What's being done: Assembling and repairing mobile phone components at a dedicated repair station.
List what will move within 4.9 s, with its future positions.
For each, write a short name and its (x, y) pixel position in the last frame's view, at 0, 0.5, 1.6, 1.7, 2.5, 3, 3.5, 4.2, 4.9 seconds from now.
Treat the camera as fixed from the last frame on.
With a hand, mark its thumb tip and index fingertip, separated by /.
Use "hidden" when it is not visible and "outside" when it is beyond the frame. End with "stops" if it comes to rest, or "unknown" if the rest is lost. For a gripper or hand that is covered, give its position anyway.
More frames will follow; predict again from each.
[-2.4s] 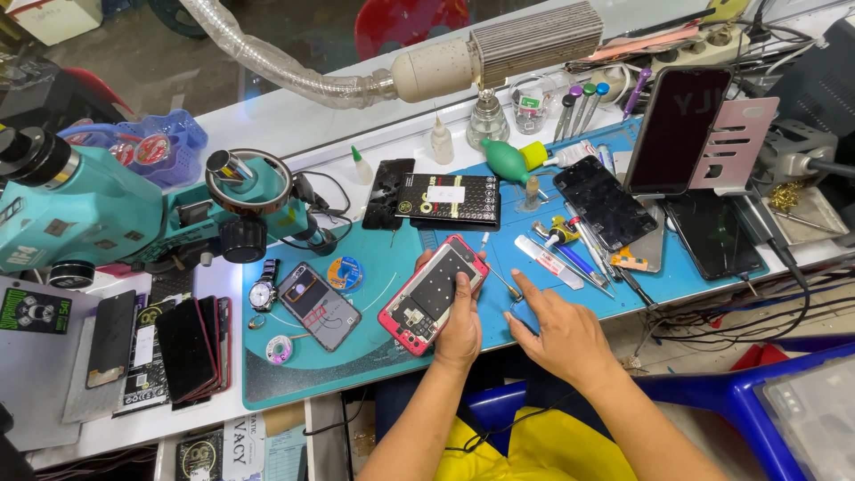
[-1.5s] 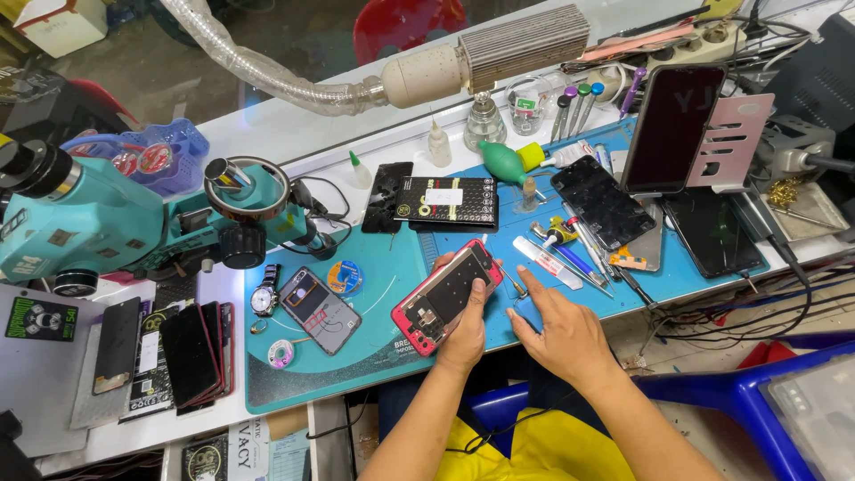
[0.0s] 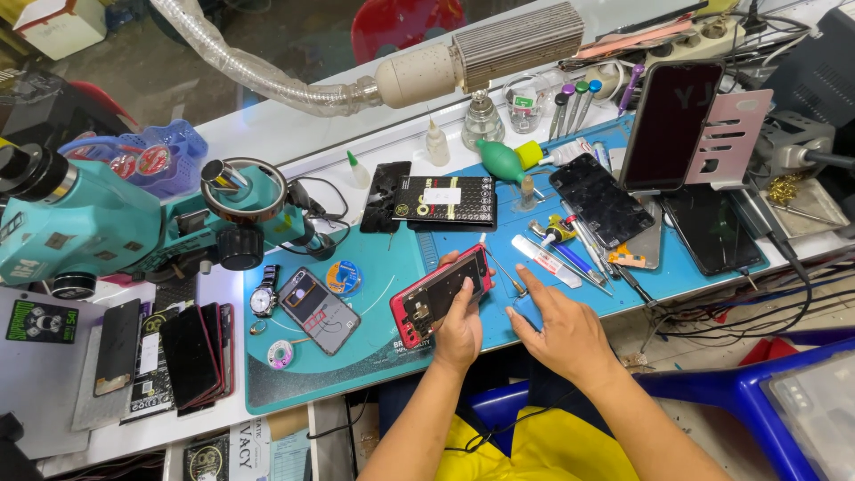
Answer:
red phone frame: (441, 297) (436, 297) (431, 295) (431, 295) (428, 291) (422, 276) (439, 286) (438, 286) (428, 280)
left hand: (467, 278)/(455, 253) (466, 280)/(452, 252) (464, 285)/(453, 254) (464, 286)/(453, 254) (459, 282)/(452, 250) (457, 279)/(452, 245) (482, 287)/(468, 249) (479, 285)/(465, 248) (451, 272)/(454, 247)

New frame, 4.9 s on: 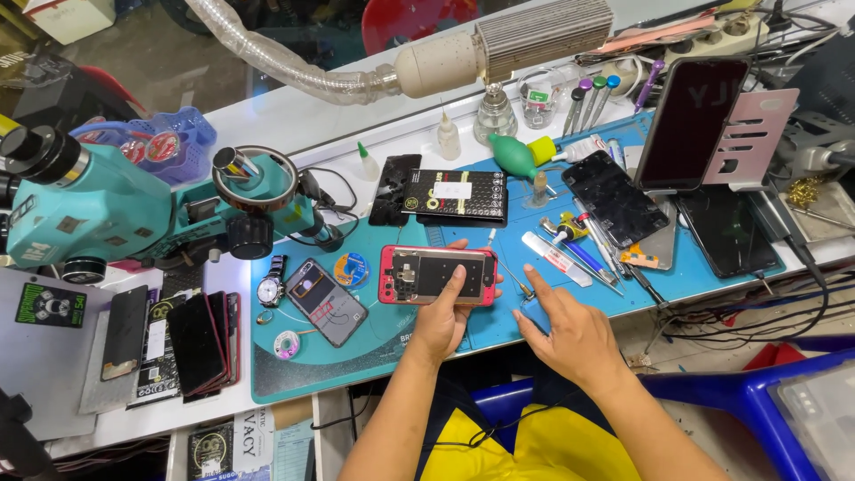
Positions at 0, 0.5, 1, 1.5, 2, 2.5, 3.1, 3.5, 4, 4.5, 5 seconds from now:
red phone frame: (438, 277) (439, 276) (451, 274) (454, 269) (458, 272) (462, 273) (479, 283) (468, 274) (463, 273) (514, 335) (437, 320)
blue corded rotary tool: (536, 313) (537, 313) (545, 315) (553, 315) (542, 317) (548, 311) (553, 311) (557, 303) (549, 316) (580, 306) (529, 290)
left hand: (461, 270)/(465, 244) (462, 269)/(467, 244) (478, 282)/(460, 253) (460, 259)/(464, 250) (467, 263)/(477, 256) (483, 276)/(471, 258) (470, 264)/(473, 252) (398, 270)/(455, 234) (390, 290)/(447, 241) (403, 318)/(500, 334) (439, 322)/(440, 298)
right hand: (518, 315)/(524, 268) (519, 314)/(526, 266) (526, 317)/(534, 268) (536, 321)/(532, 276) (530, 323)/(521, 279) (533, 319)/(529, 271) (536, 316)/(536, 267) (543, 304)/(550, 256) (531, 295)/(544, 273) (554, 299)/(560, 261) (513, 295)/(527, 256)

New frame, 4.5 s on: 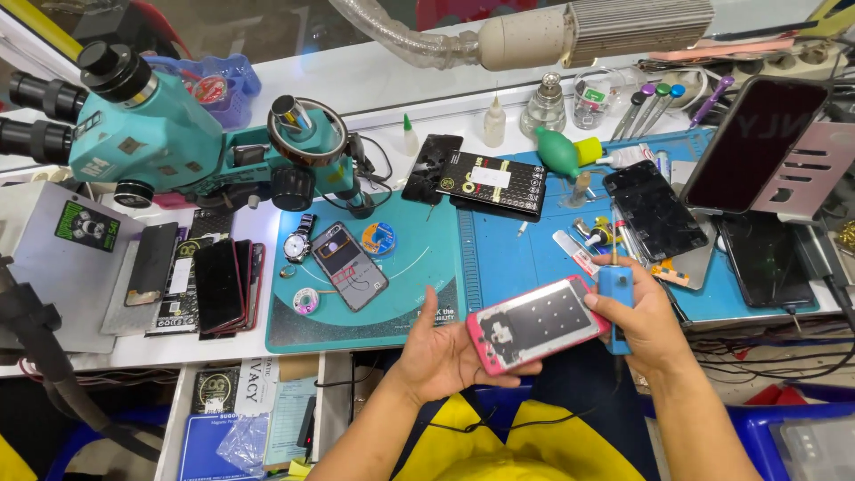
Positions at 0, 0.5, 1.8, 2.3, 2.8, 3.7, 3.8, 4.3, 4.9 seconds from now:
red phone frame: (537, 325) (455, 299) (441, 272) (445, 274) (492, 311) (495, 300) (494, 300) (498, 309) (497, 313)
blue corded rotary tool: (615, 305) (557, 283) (542, 294) stops
black-handled pry tool: (673, 298) (673, 298) (654, 297) (634, 314) (633, 303) (560, 314) (559, 313) (538, 304) (456, 262)
left hand: (430, 290)/(524, 322) (465, 300)/(467, 277) (450, 267)/(447, 249) (454, 269)/(451, 250) (497, 325)/(461, 270) (533, 337)/(497, 276) (532, 337)/(498, 276) (532, 340)/(498, 275) (443, 244)/(457, 248)
right hand: (583, 297)/(594, 261) (540, 286)/(560, 251) (662, 312)/(633, 291) (640, 313)/(626, 269) (636, 314)/(630, 271) (561, 327)/(555, 309) (558, 327)/(552, 310) (540, 323)/(538, 304) (576, 194)/(597, 181)

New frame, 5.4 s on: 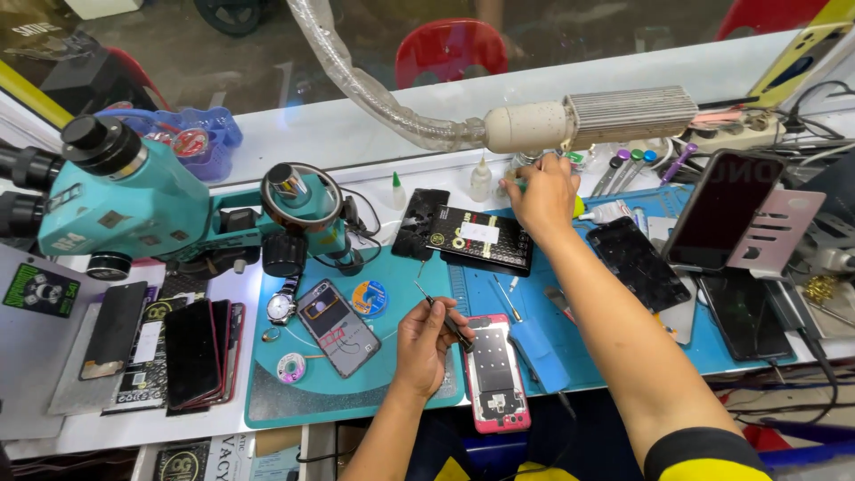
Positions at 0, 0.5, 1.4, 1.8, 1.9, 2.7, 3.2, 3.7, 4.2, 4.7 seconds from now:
black-handled pry tool: (448, 321) (449, 322) (451, 322) (450, 323) (451, 322) (451, 323) (452, 324) (438, 310) (461, 250) (535, 274)
black screen box with white label: (480, 237) (478, 235) (570, 238) (622, 233) (624, 227) (637, 237) stops
left hand: (439, 303)/(454, 304) (442, 303)/(456, 304) (441, 305)/(455, 304) (442, 306)/(456, 304) (441, 306)/(455, 305) (442, 305)/(456, 303) (443, 305)/(456, 304) (459, 298)/(462, 301) (466, 251)/(466, 240) (539, 275)/(531, 267)
right hand: (509, 186)/(520, 179) (490, 246)/(496, 215) (568, 278)/(598, 239) (603, 271)/(624, 270) (614, 268)/(627, 267) (595, 254)/(595, 260) (591, 263)/(593, 254) (592, 263)/(591, 253) (590, 259)/(594, 243) (567, 257)/(568, 256)

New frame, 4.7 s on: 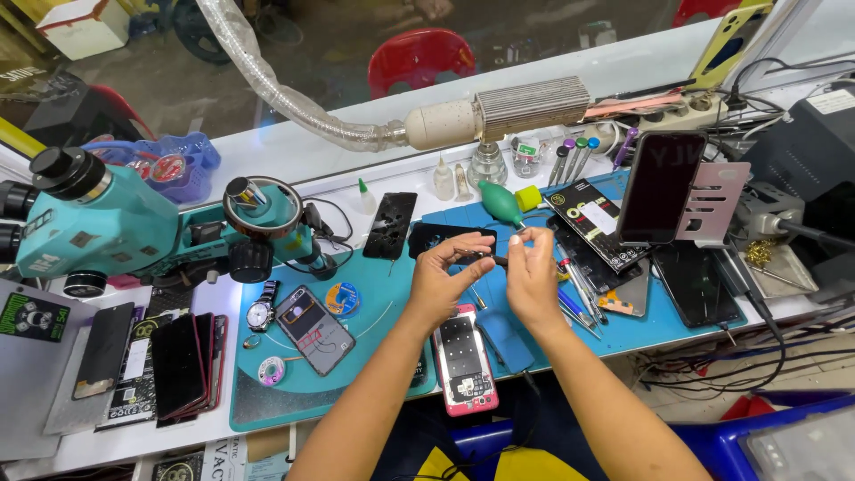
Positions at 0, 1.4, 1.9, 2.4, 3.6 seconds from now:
blue corded rotary tool: (505, 339) (505, 339) (505, 339) (505, 339) (527, 350)
black-handled pry tool: (492, 258) hidden hidden (589, 333) (549, 345)
black replacement screen with logo: (452, 243) (34, 260) hidden hidden hidden
left hand: (491, 258)/(485, 251) (26, 283)/outside (71, 250)/(69, 235) (78, 248)/(37, 219) (554, 394)/(545, 361)

